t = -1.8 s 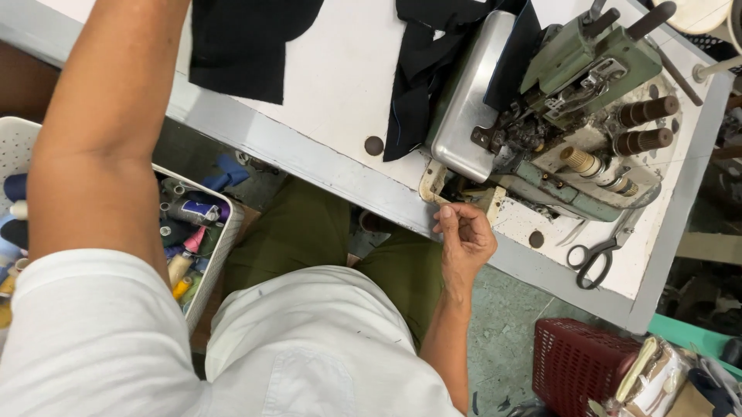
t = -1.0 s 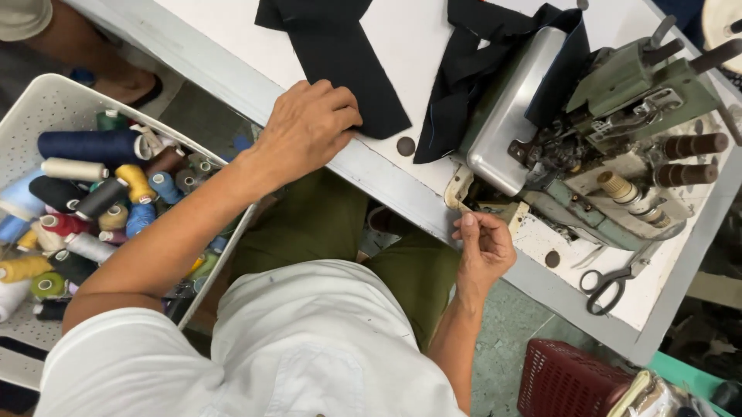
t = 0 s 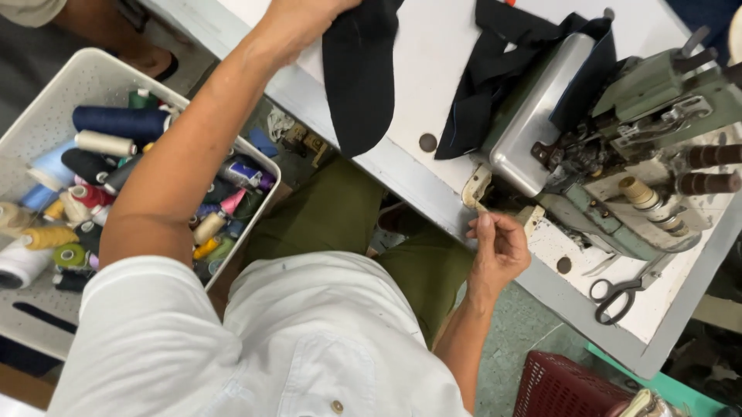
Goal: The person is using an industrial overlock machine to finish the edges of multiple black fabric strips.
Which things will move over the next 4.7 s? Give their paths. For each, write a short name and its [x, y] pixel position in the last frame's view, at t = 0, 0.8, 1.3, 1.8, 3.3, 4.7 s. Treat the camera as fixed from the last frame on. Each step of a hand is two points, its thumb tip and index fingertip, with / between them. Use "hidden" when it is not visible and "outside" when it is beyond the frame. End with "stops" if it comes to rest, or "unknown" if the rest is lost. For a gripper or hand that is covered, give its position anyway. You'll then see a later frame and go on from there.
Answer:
curved black fabric piece: [361, 67] [429, 153] [508, 174] [517, 178] [511, 160] [511, 166]
left hand: [364, 3]/outside [428, 81]/[430, 87] [493, 127]/[518, 140] [521, 168]/[514, 168] [544, 167]/[551, 161] [540, 169]/[546, 170]
right hand: [485, 217]/[484, 219] [475, 214]/[476, 203] [527, 200]/[576, 201] [532, 219]/[560, 210] [522, 194]/[550, 177] [509, 199]/[529, 182]

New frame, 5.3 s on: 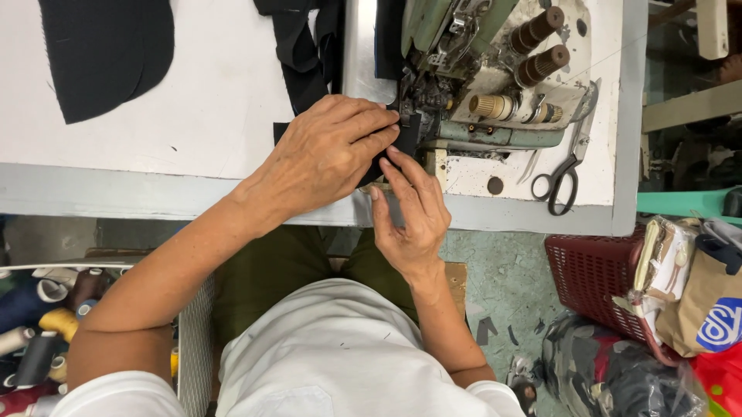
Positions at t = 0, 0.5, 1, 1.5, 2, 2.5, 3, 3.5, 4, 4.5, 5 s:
curved black fabric piece: [359, 151] [357, 151] [355, 160] [358, 153] [359, 130] [361, 121] [367, 107] [363, 97] [365, 89] [363, 80] [367, 68]
left hand: [378, 140]/[393, 135] [379, 137]/[392, 135] [375, 136]/[390, 140] [379, 132]/[392, 132] [384, 131]/[396, 121] [383, 124]/[396, 110] [384, 126]/[394, 121] [387, 136]/[395, 126] [389, 137]/[399, 128] [387, 143]/[391, 135] [371, 124]/[388, 109]
right hand: [378, 181]/[381, 157] [376, 178]/[383, 152] [366, 182]/[373, 156] [366, 175]/[380, 145] [381, 166]/[393, 141] [380, 172]/[387, 149] [375, 173]/[384, 151] [383, 173]/[390, 151] [389, 173]/[397, 151] [391, 174]/[397, 150] [390, 178]/[392, 158]

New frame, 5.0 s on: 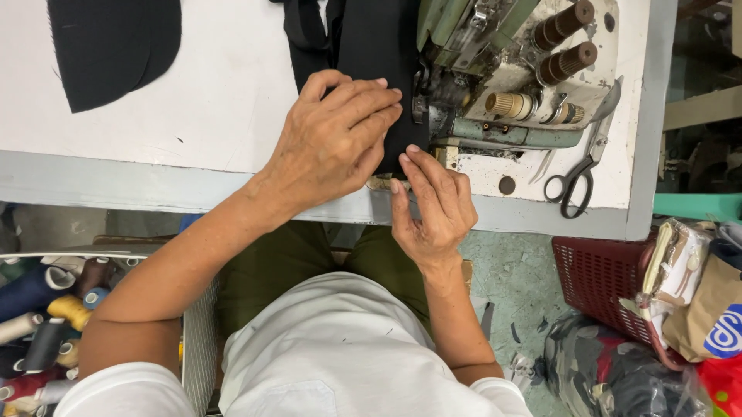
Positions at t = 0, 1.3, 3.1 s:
curved black fabric piece: [378, 64] [387, 37] [374, 15]
left hand: [380, 123]/[399, 107] [380, 41]/[392, 17] [136, 61]/[149, 81]
right hand: [398, 179]/[401, 158] [388, 200]/[384, 187] [376, 208]/[372, 214]

